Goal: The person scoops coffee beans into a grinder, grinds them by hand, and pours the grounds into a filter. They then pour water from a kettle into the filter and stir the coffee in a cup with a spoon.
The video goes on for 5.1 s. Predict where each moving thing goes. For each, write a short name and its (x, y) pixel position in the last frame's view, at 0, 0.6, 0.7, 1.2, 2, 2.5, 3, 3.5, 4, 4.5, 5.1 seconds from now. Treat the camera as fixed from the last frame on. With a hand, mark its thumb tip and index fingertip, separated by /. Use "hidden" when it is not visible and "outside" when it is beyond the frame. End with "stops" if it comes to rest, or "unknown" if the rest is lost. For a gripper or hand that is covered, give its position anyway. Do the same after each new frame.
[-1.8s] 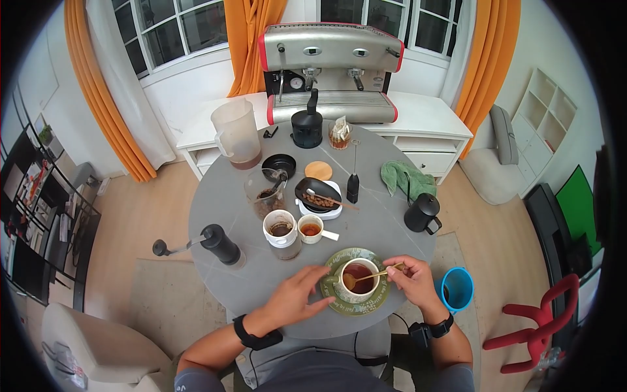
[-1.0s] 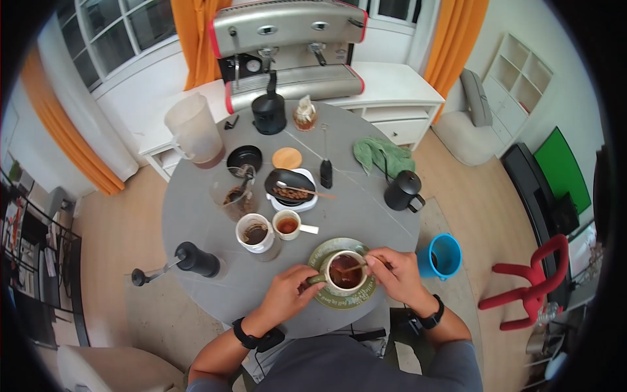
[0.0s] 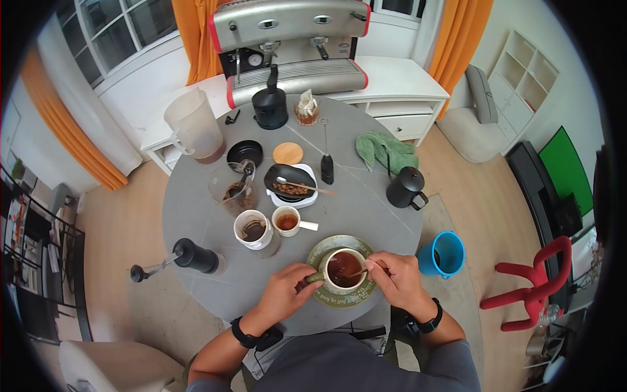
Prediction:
patterned cup with green handle: (344, 270) (343, 271) (342, 272) (342, 272) (344, 271) (344, 272) (344, 272) (346, 273) (346, 276) (358, 275) (353, 272)
gold spoon: (361, 272) (356, 269) (355, 261) (355, 265) (368, 270) (364, 269) (359, 268) (359, 258) (359, 258) (376, 264) (372, 266)
right hand: (369, 265)/(369, 265) (367, 263)/(365, 266) (366, 259)/(364, 261) (365, 259)/(364, 263) (378, 259)/(377, 258) (373, 261)/(371, 261) (369, 262)/(365, 261) (414, 243)/(387, 256) (411, 244)/(386, 257) unknown

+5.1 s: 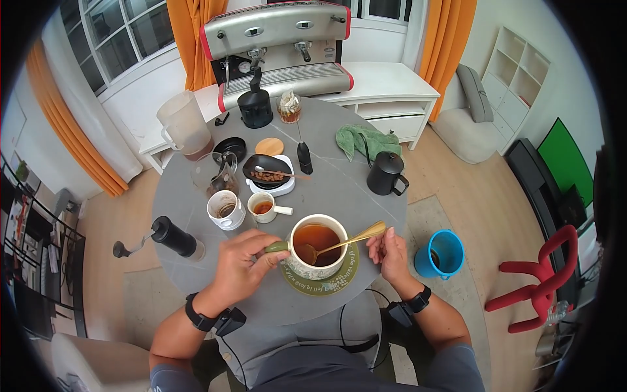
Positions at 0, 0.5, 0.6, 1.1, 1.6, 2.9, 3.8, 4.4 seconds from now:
patterned cup with green handle: (317, 246) (318, 253) (318, 255) (319, 256) (317, 256) (328, 247) (339, 201) (337, 201)
green saucer: (320, 268) (320, 268) (320, 268) (320, 268) (320, 268) (328, 251) (338, 207) (336, 207)
gold spoon: (342, 244) (337, 247) (337, 247) (337, 248) (337, 248) (347, 237) (358, 191) (355, 190)
left hand: (283, 254)/(283, 246) (291, 259)/(292, 253) (291, 260)/(292, 255) (293, 262)/(293, 253) (270, 259)/(265, 251) (234, 272)/(242, 291) stops

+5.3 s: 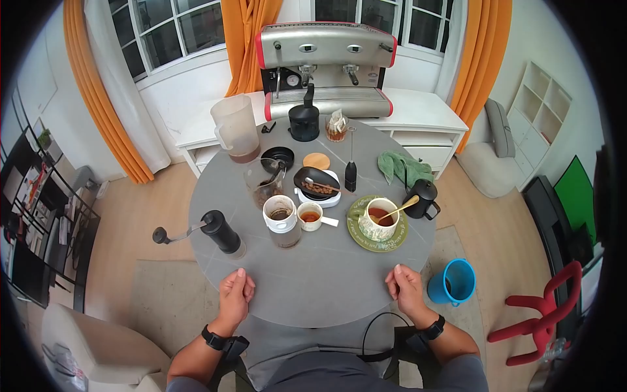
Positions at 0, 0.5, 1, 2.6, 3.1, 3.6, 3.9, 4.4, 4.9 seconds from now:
black hand grinder body: (224, 237) (224, 237) (224, 237) (224, 237) (224, 237) (224, 237) (224, 237) (224, 237) (246, 253)
grinder lid with crank handle: (204, 224) (204, 224) (204, 224) (204, 224) (204, 224) (204, 224) (204, 224) (204, 224) (226, 243)

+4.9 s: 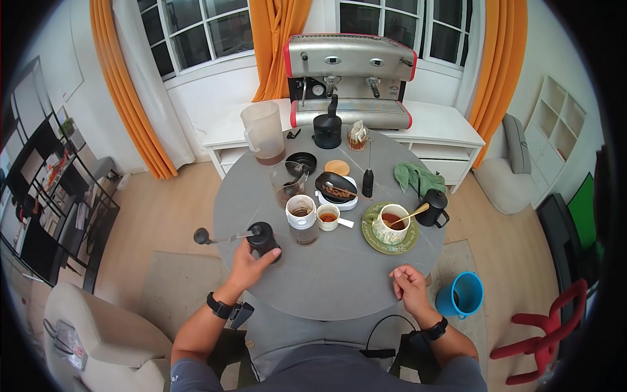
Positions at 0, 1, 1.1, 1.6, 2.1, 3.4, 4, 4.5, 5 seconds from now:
black hand grinder body: (266, 246) (317, 264) stops
grinder lid with crank handle: (250, 234) (307, 252) (307, 252) (314, 250) (312, 251) (287, 233) (289, 235) (280, 239) (310, 249)
long silver spoon with wooden handle: (345, 191) (345, 191) (345, 191) (345, 191) (347, 192) (347, 243) (358, 179) (350, 190) (348, 184)
left hand: (277, 252)/(268, 234) (309, 300)/(290, 276) (307, 312)/(295, 288) (327, 263)/(320, 234) (326, 263)/(318, 236) (290, 228)/(296, 216) (293, 230)/(298, 218) (285, 235)/(288, 221) (316, 251)/(316, 230)
right hand: (395, 270)/(391, 277) (398, 271)/(394, 277) (402, 265)/(399, 272) (384, 201)/(388, 202) (358, 208)/(364, 197) (376, 249)/(374, 243) (377, 183)/(375, 189) (360, 200)/(363, 192) (360, 201)/(364, 190)

